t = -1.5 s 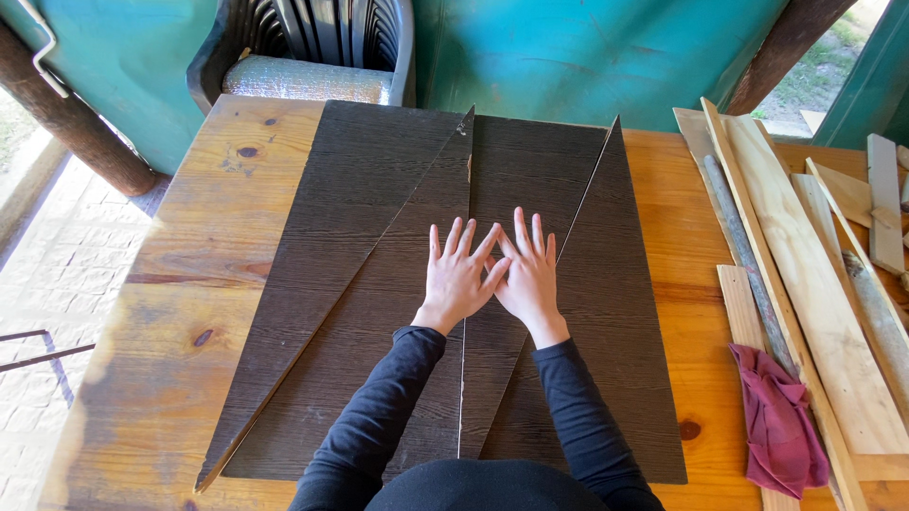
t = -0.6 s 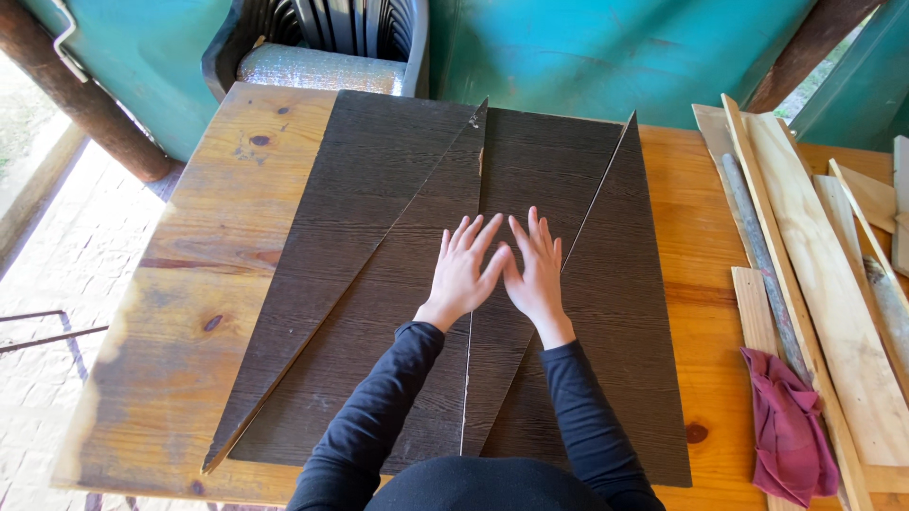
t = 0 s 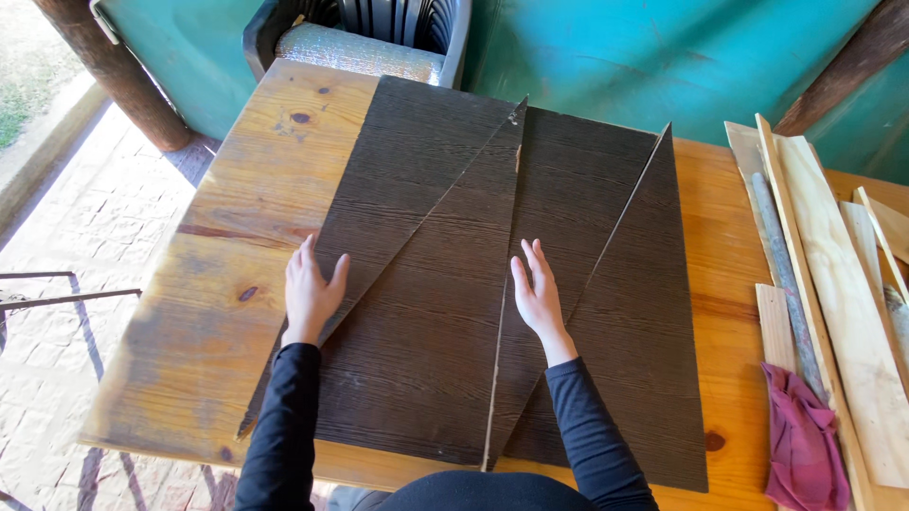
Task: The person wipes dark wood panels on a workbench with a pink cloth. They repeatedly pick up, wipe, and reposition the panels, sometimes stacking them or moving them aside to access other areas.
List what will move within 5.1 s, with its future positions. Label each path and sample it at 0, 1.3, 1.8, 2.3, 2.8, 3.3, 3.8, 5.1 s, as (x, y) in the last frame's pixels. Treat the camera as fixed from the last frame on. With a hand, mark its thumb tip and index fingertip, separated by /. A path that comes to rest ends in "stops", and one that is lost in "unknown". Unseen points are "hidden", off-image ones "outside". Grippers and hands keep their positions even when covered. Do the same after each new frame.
dark triangular wood panel: (391, 192) (376, 191) (309, 189) (271, 182) (270, 179) (284, 161) stops
dark triangular wood panel with chipped edge: (423, 326) (423, 326) (423, 326) (423, 326) (423, 326) (423, 326) (423, 326) (420, 305)
left hand: (348, 258)/(311, 234) (333, 263)/(326, 262) (260, 259)/(252, 252) (208, 258)/(199, 251) (213, 247)/(196, 257) (242, 245)/(227, 210) (369, 405)/(345, 308) (401, 264)/(391, 275)
right hand: (514, 259)/(522, 238) (417, 172)/(431, 206) (352, 170)/(377, 193) (315, 174)/(336, 195) (288, 171)/(311, 204) (346, 171)/(360, 202) (505, 183)/(540, 194) (490, 185)/(497, 201)

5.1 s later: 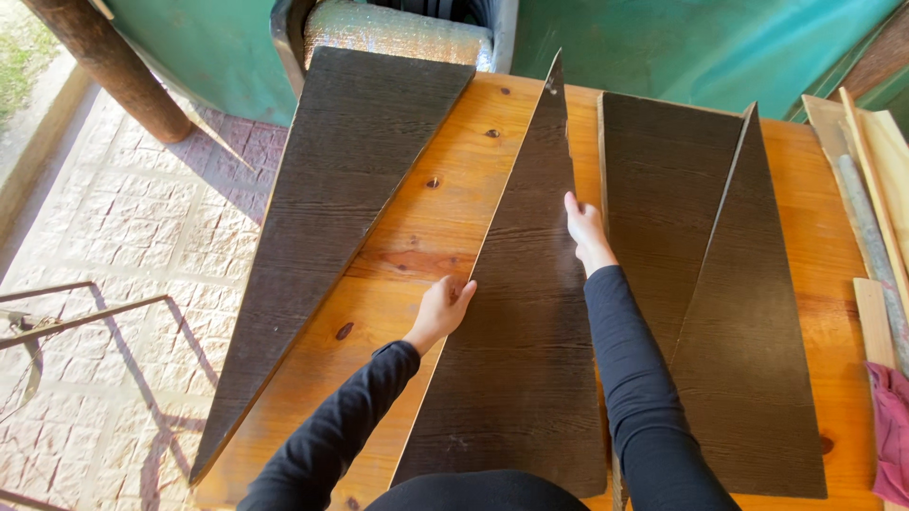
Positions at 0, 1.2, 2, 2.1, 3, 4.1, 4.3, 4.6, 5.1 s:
dark triangular wood panel with chipped edge: (520, 341) (407, 336) (399, 368) stops
dark triangular wood panel: (660, 227) (660, 227) (660, 227) (660, 227) (660, 227) (643, 225) (642, 222) (612, 196) (399, 194)
left hand: (476, 285)/(462, 295) (358, 239)/(331, 205) (342, 235)/(278, 206) (343, 234)/(277, 203) (638, 403)/(602, 383) (624, 260)/(597, 286) (621, 250)/(590, 267) (568, 250)/(539, 258) (329, 247)/(315, 266)
right hand: (566, 190)/(567, 204) (486, 185)/(499, 192) (467, 192)/(494, 188) (477, 196)/(502, 193) (615, 313)/(683, 261) (688, 206)/(686, 224) (692, 207)/(691, 223) (670, 202)/(657, 218) (464, 190)/(467, 204)

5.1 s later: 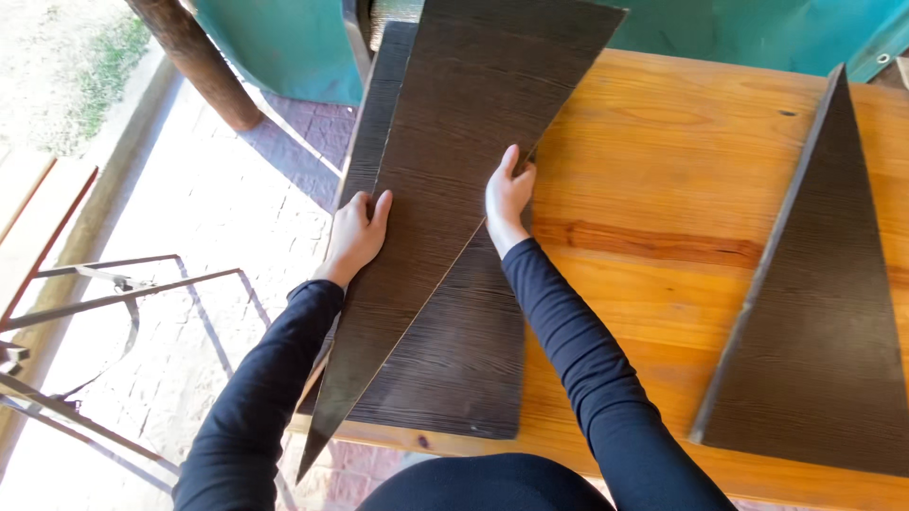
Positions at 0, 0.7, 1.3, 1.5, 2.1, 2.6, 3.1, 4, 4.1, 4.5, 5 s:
dark triangular wood panel: (452, 149) (388, 165) (389, 152) (390, 153) (396, 149) (394, 144) (397, 136) stops
dark triangular wood panel: (817, 324) (817, 324) (817, 324) (817, 324) (817, 324) (817, 324) (817, 324) (786, 330) (795, 332) (815, 338) (799, 346)
left hand: (390, 192)/(375, 212) (331, 194)/(325, 217) (344, 184)/(334, 207) (345, 182)/(331, 204) (347, 178)/(335, 205) (350, 181)/(332, 203) (431, 175)/(413, 147) (772, 342)/(732, 273) (765, 348)/(734, 274) (779, 352)/(729, 274) (771, 302)/(718, 283)
right hand: (514, 144)/(516, 162) (439, 147)/(451, 164) (418, 146)/(440, 179) (421, 147)/(441, 179) (423, 145)/(446, 170) (425, 149)/(438, 178) (551, 149)/(553, 176) (847, 265)/(849, 290) (874, 259)/(857, 287) (900, 244)/(886, 275) (867, 270)/(859, 289)

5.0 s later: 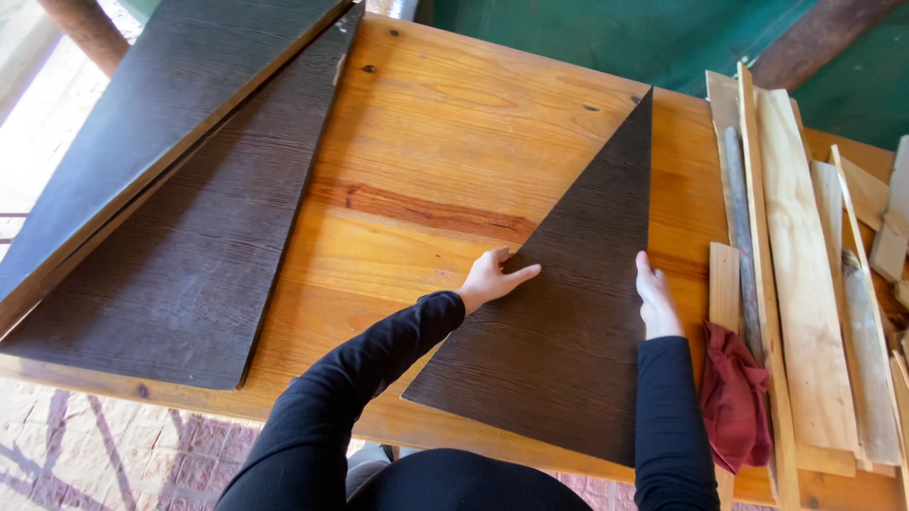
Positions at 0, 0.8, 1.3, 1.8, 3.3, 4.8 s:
dark triangular wood panel: (565, 315) (301, 251) (226, 234) (230, 235) (216, 241) (216, 241)
left hand: (540, 271)/(515, 256) (265, 188)/(263, 173) (197, 185)/(198, 166) (172, 173)/(150, 135) (387, 201)/(357, 163) (409, 257)/(482, 228)
right hand: (642, 250)/(647, 271) (399, 170)/(425, 193) (328, 166)/(346, 187) (333, 166)/(354, 189) (476, 220)/(481, 207) (625, 300)/(578, 253)

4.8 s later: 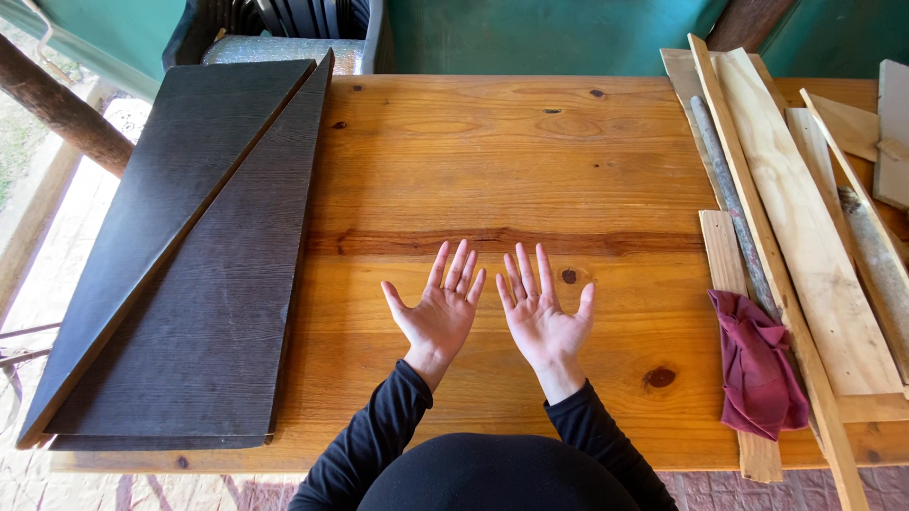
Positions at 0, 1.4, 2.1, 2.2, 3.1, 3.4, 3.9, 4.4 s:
left hand: (382, 283)/(447, 243) (503, 260)/(487, 212) (397, 218)/(443, 188) (368, 231)/(426, 189) (375, 257)/(430, 210) (466, 284)/(484, 262) (485, 333)/(477, 336) (482, 331)/(475, 336)
right hand: (596, 282)/(543, 247) (490, 262)/(499, 212) (565, 221)/(533, 193) (603, 228)/(548, 196) (612, 259)/(557, 216) (495, 293)/(494, 277) (489, 330)/(498, 338) (488, 331)/(497, 340)

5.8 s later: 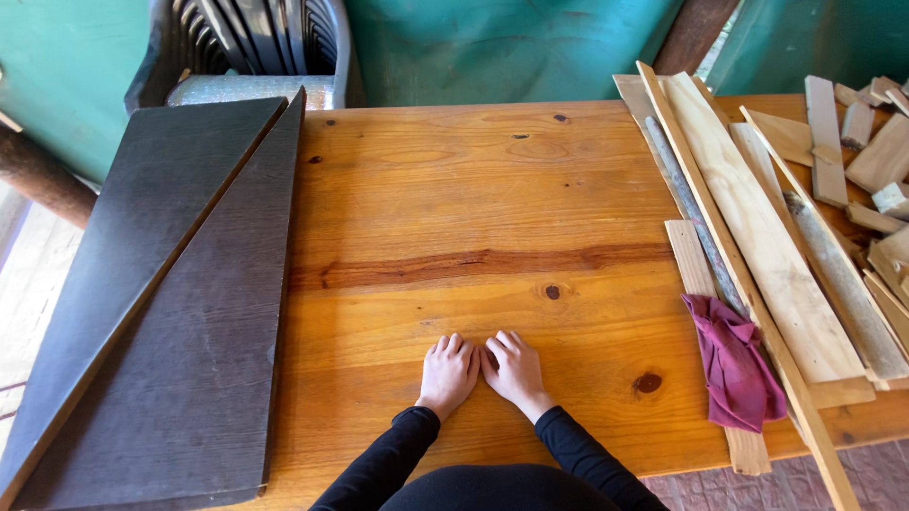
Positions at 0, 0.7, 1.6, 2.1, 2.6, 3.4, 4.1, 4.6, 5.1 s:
pink cloth: (734, 365) (734, 365) (717, 355) (659, 370) (638, 357) (375, 354) (282, 273) (273, 196) (310, 141)
left hand: (477, 350)/(470, 358) (478, 348)/(471, 351) (629, 348)/(620, 355) (622, 353)/(616, 350) (591, 333)/(587, 342) (333, 360)/(326, 366) (272, 277)/(266, 272) (278, 238)/(270, 213) (305, 189)/(292, 162)
right hand: (482, 350)/(493, 360) (607, 314)/(611, 298) (710, 339)/(710, 315) (634, 356)/(624, 327) (626, 339)/(618, 311) (372, 330)/(369, 305) (287, 253)/(284, 223) (273, 183)/(269, 169) (308, 133)/(306, 123)

